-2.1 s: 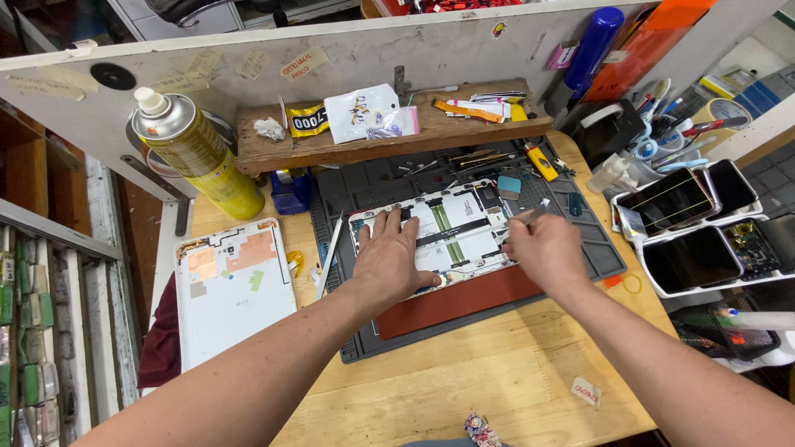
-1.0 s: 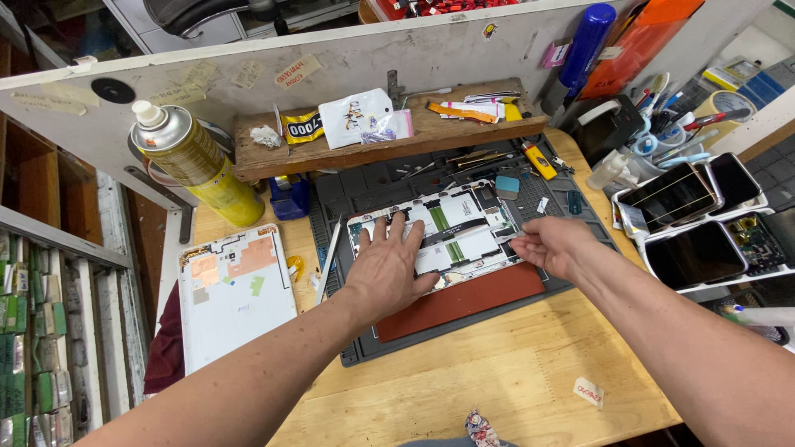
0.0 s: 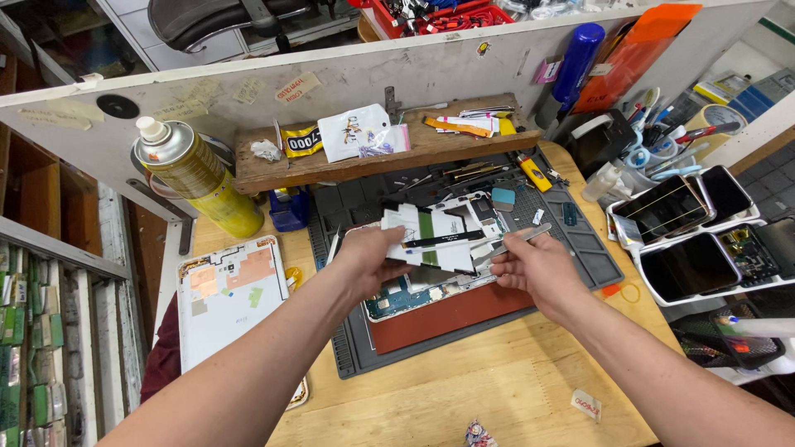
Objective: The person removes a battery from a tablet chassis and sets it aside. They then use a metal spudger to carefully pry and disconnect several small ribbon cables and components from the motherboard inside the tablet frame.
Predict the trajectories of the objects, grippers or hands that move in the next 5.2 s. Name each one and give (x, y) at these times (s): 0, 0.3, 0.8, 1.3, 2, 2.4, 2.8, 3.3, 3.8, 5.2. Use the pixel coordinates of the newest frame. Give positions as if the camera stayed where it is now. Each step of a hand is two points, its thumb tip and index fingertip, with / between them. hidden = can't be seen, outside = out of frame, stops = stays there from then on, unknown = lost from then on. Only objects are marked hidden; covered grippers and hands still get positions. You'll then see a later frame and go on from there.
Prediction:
white tablet battery with green stripe: (427, 238) (417, 228) (402, 239) (394, 241) (423, 252) (419, 251) (417, 253) (423, 249) (419, 273) (419, 252)
flat metal spudger: (522, 238) (533, 219) (498, 232) (482, 216) (491, 228) (485, 226) (483, 225) (487, 226) hidden (486, 228)
left hand: (402, 227)/(405, 234) (390, 232)/(393, 231) (362, 250)/(378, 245) (359, 239)/(379, 240) (389, 243)/(396, 233) (387, 245)/(392, 235) (389, 232)/(395, 227) (369, 217)/(391, 226) (341, 232)/(352, 283) (367, 198)/(379, 194)
right hand: (509, 236)/(507, 244) (535, 208)/(528, 224) (484, 221)/(467, 235) (449, 235)/(443, 226) (462, 245)/(454, 247) (459, 252)/(453, 252) (458, 241)/(458, 252) (467, 233)/(467, 250) (453, 268)/(479, 285) (459, 245)/(451, 246)

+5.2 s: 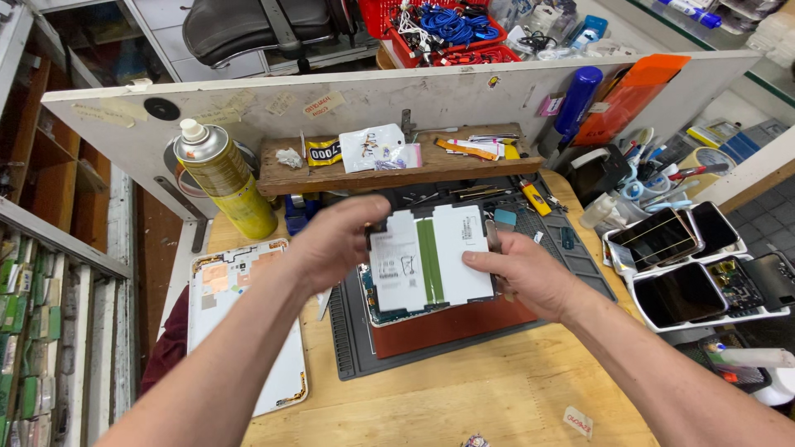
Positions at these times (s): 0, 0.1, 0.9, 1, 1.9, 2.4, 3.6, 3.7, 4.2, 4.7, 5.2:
white tablet battery with green stripe: (430, 260) (435, 270) (427, 273) (426, 274) (426, 278) (450, 231) (447, 251) (447, 251) (427, 250) (260, 280) (238, 275)
flat metal spudger: (494, 241) (498, 238) (492, 234) (494, 235) (493, 233) (517, 254) (505, 260) (506, 260) (490, 264) (460, 282) (476, 284)
left hand: (387, 204)/(397, 202) (394, 186)/(387, 170) (436, 246)/(431, 238) (437, 245)/(437, 239) (432, 240)/(438, 237) (391, 203)/(413, 219) (422, 240)/(427, 238) (422, 239)/(427, 239) (411, 278)/(413, 271) (237, 300)/(248, 298) (225, 297)/(226, 302)
right hand: (468, 255)/(460, 256) (471, 253)/(467, 254) (457, 251)/(465, 252) (461, 251)/(460, 255) (462, 240)/(467, 251) (494, 231)/(491, 236) (472, 242)/(463, 240) (476, 246)/(465, 246) (460, 246)/(454, 257) (427, 266)/(426, 279) (448, 264)/(443, 273)

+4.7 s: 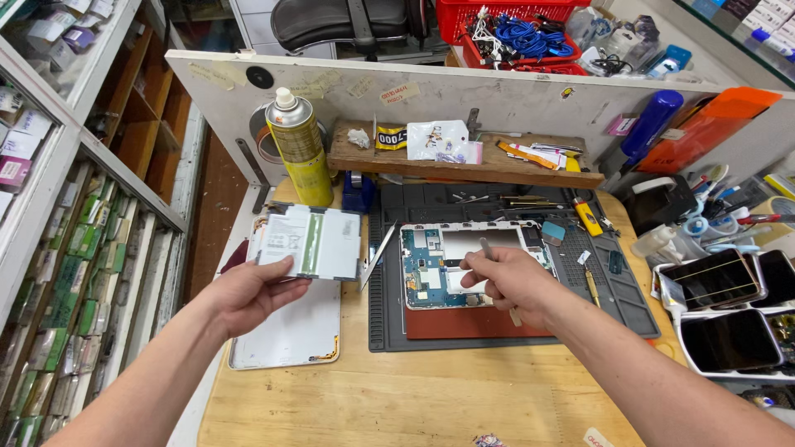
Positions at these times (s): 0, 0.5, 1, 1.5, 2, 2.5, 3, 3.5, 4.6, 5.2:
white tablet battery with green stripe: (311, 245) (289, 238) (293, 240) stops
flat metal spudger: (499, 281) (515, 285) (525, 284) (584, 286) (584, 294) (587, 300) (592, 275) (593, 279) (591, 295) (591, 295)
left hand: (288, 259)/(296, 260) (274, 256)/(273, 262) (273, 256)/(242, 253) (396, 265)/(391, 269) (417, 275)/(407, 284) (416, 272)/(409, 285) (422, 273)/(411, 274) (462, 275)/(463, 255) (436, 276)/(437, 275) (462, 306)/(462, 291)
right hand: (470, 259)/(465, 272) (490, 262)/(482, 270) (504, 262)/(497, 269) (573, 262)/(566, 263) (564, 282)/(562, 284) (562, 281)/(558, 285) (580, 274)/(590, 276) (589, 286)/(602, 273) (526, 303)/(520, 286) (498, 304)/(494, 292)

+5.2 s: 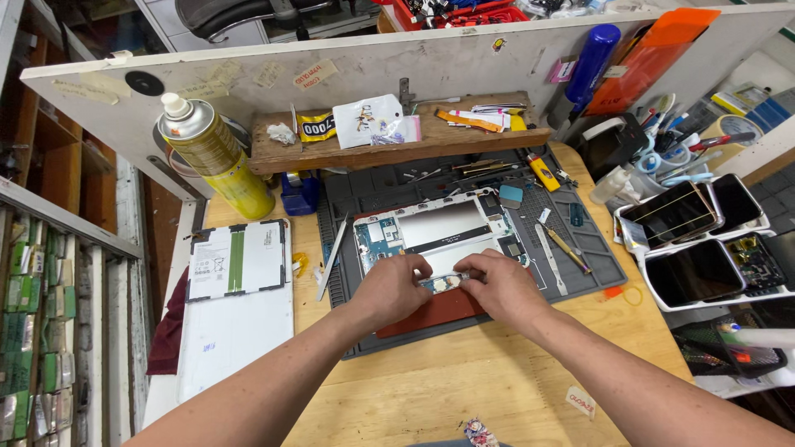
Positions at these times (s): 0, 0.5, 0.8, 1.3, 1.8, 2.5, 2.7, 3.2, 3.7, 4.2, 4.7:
left hand: (426, 294)/(425, 277) (428, 296)/(424, 271) (428, 296)/(423, 271) (427, 296)/(424, 274) (429, 296)/(425, 275) (431, 296)/(425, 273) (430, 295)/(425, 275) (424, 278)/(420, 271) (352, 272)/(361, 271) (375, 292)/(362, 274) (368, 286)/(365, 271)
right hand: (462, 284)/(457, 272) (459, 285)/(444, 256) (465, 288)/(442, 261) (464, 278)/(434, 258) (465, 279)/(453, 265) (461, 290)/(461, 285) (460, 289)/(461, 285) (460, 288)/(460, 287) (451, 294)/(453, 273) stops

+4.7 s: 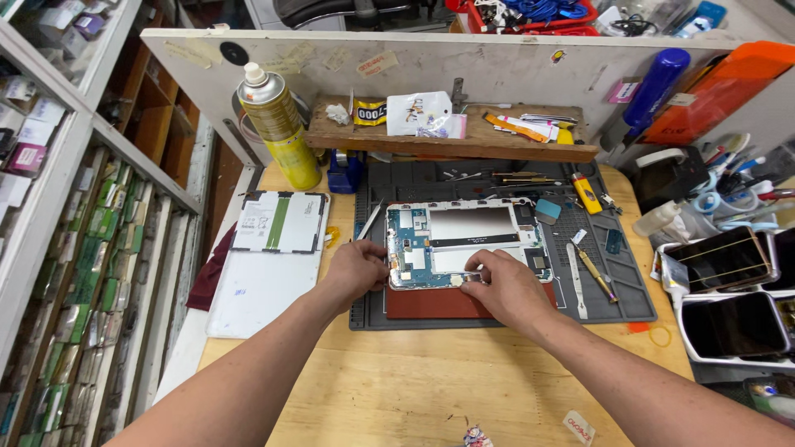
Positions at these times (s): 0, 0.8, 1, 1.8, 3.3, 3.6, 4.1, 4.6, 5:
metal tweezers: (369, 222) (369, 222) (356, 214) (416, 233) (406, 252) (404, 251) (397, 251) (417, 238) (469, 241)
left hand: (388, 267)/(388, 254) (382, 264)/(378, 260) (380, 258)/(378, 257) (423, 226)/(419, 227) (403, 259)/(399, 253) (404, 259)/(399, 252) (395, 240)/(395, 249) (382, 222)/(387, 221) (383, 199)/(388, 196)
right hand: (464, 288)/(472, 273) (551, 269)/(556, 268) (552, 272)/(555, 270) (424, 249)/(425, 230) (428, 263)/(433, 263) (427, 263)/(431, 263) (417, 263)/(420, 263) (432, 251)/(435, 251) (483, 259)/(486, 258)

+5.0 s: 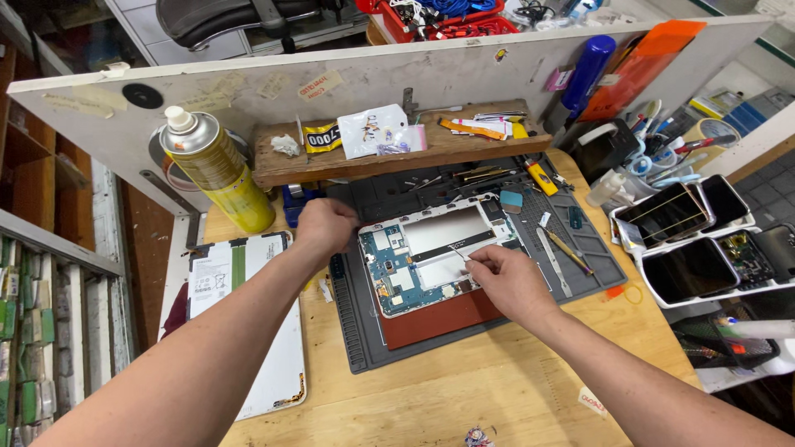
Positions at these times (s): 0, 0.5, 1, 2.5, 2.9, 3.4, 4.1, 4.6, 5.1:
metal tweezers: (461, 255) (447, 259) (421, 297) (404, 293) (403, 299) (406, 295) (403, 295) (402, 293) (394, 284)
left hand: (352, 224)/(356, 219) (327, 248)/(326, 241) (354, 263)/(356, 252) (386, 303)/(374, 285) (387, 302)/(374, 283) (387, 303)/(375, 286) (387, 303)/(375, 285) (387, 303)/(375, 285) (390, 297)/(380, 290)
right hand: (470, 265)/(471, 262) (456, 271)/(456, 270) (426, 308)/(422, 294) (414, 302)/(410, 296) (410, 302)/(403, 297) (415, 304)/(414, 298) (416, 302)/(414, 301) (414, 299)/(411, 297) (399, 288)/(396, 283)

